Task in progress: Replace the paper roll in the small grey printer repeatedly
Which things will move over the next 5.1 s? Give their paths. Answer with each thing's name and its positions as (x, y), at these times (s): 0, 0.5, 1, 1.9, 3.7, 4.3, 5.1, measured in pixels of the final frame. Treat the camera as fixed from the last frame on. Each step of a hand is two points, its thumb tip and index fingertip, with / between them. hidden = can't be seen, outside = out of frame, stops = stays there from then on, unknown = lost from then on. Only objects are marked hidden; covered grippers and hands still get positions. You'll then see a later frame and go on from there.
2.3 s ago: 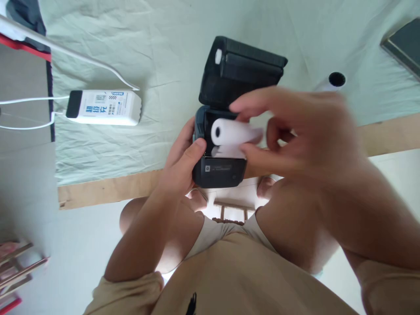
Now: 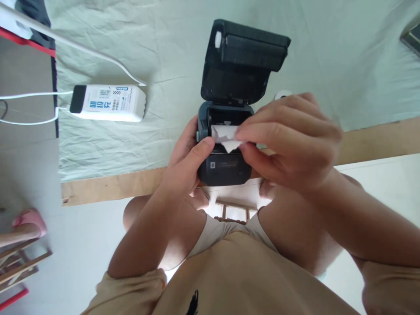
white paper roll with narrow core: (281, 94) (281, 94) (281, 94) (281, 94) (281, 94) (281, 94) (246, 122)
thin paper roll with wide black core: (226, 135) (227, 137) hidden hidden (341, 80) (331, 82) (316, 85)
left hand: (214, 130)/(215, 119) (223, 156)/(206, 108) (227, 161)/(209, 114) (179, 115)/(208, 122) (207, 123)/(212, 131) (207, 124)/(217, 130) (210, 128)/(215, 131)
right hand: (242, 136)/(235, 144) (250, 142)/(245, 134) (247, 145)/(274, 148) (240, 144)/(263, 147) (277, 101)/(279, 75) (264, 118)/(269, 85) (246, 131)/(245, 120)

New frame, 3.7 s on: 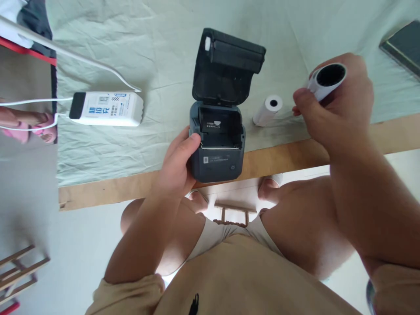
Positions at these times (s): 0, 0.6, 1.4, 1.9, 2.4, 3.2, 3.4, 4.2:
white paper roll with narrow core: (268, 110) (268, 110) (237, 125) (221, 134) (224, 134) (222, 145) (222, 145) hidden
thin paper roll with wide black core: (323, 85) (312, 88) (301, 92) stops
left hand: (201, 127)/(207, 134) (201, 127)/(211, 133) (204, 131)/(210, 134) (205, 129)/(211, 137) (210, 137)/(214, 136) (221, 159)/(211, 128) (218, 159)/(209, 129) (199, 127)/(208, 130)
right hand: (267, 105)/(269, 81) (256, 121)/(259, 90) (238, 133)/(235, 123) (233, 143)/(234, 152) (245, 132)/(241, 141) (252, 140)/(258, 100) unknown

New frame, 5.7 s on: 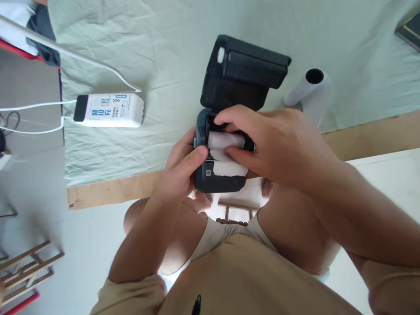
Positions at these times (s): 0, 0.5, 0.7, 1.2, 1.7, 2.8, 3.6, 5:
white paper roll with narrow core: (226, 142) (402, 43) (360, 64) (357, 66) (352, 70) stops
thin paper roll with wide black core: (306, 88) (306, 88) (306, 88) (306, 88) (290, 90) (221, 133) (218, 140) hidden
left hand: (204, 140)/(216, 138) (201, 131)/(210, 136) (203, 133)/(213, 137) (198, 135)/(207, 137) (200, 137)/(207, 139) (205, 135)/(209, 134) (215, 149)/(211, 136) (219, 142)/(210, 129)
right hand: (234, 145)/(216, 128) (378, 44)/(374, 33) (326, 93)/(352, 60) (288, 98)/(307, 63) (288, 101)/(290, 59) (240, 127)/(231, 139) (229, 156)/(229, 159) unknown

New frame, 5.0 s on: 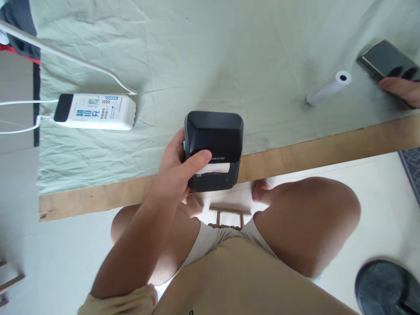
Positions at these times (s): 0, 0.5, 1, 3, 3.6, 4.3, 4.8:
white paper roll with narrow core: (329, 88) (329, 88) (329, 88) (329, 88) (329, 88) (319, 84) (218, 138)
left hand: (215, 148)/(206, 135) (214, 148)/(205, 139) (213, 147)/(204, 137) (198, 132)/(205, 140) (199, 130)/(208, 138) (199, 130)/(208, 139) (202, 136)/(206, 138)

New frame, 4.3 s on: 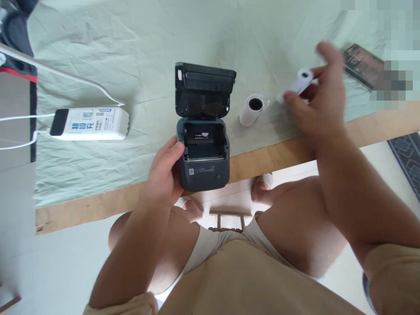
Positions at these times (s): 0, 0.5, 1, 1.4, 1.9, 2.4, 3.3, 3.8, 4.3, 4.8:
white paper roll with narrow core: (296, 87) (204, 141) (197, 151) hidden hidden hidden (201, 142) (218, 142) (255, 118) (291, 93)
left hand: (186, 135)/(197, 143) (190, 140)/(195, 142) (207, 160)/(190, 129) (207, 160)/(188, 132) (181, 136)/(193, 133) (158, 131)/(187, 141) (166, 125)/(191, 137) (171, 137)/(195, 146) (171, 127)/(195, 142) (171, 128)/(194, 142)
right hand: (285, 95)/(312, 49) (210, 138)/(210, 144) (215, 157)/(211, 151) (219, 150)/(226, 131) (212, 153)/(222, 127) (215, 163)/(237, 149) (221, 121)/(227, 126) (226, 153)/(214, 134) unknown

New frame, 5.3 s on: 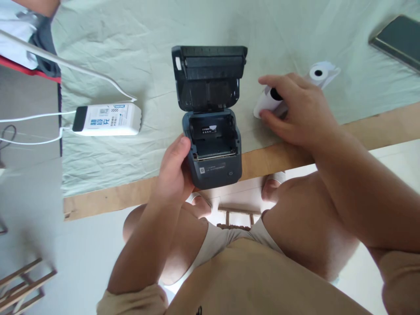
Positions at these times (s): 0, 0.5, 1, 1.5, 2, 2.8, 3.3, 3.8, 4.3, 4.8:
thin paper roll with wide black core: (270, 101) (276, 92) (214, 126) (211, 135) (210, 141) hidden hidden hidden hidden hidden
left hand: (180, 126)/(199, 139) (185, 125)/(204, 140) (186, 127)/(203, 139) (190, 131)/(202, 145) (199, 141)/(203, 133) (217, 164)/(205, 129) (207, 141)/(204, 131) (205, 141)/(207, 131) (181, 124)/(202, 125) (172, 122)/(198, 134)
right hand: (260, 114)/(254, 82) (256, 111)/(274, 82) (232, 127)/(228, 134) (234, 126)/(222, 135) (219, 152)/(218, 157) (243, 132)/(236, 96) (223, 145)/(213, 112) (223, 148)/(214, 113) (226, 145)/(214, 113) (222, 154)/(216, 119)

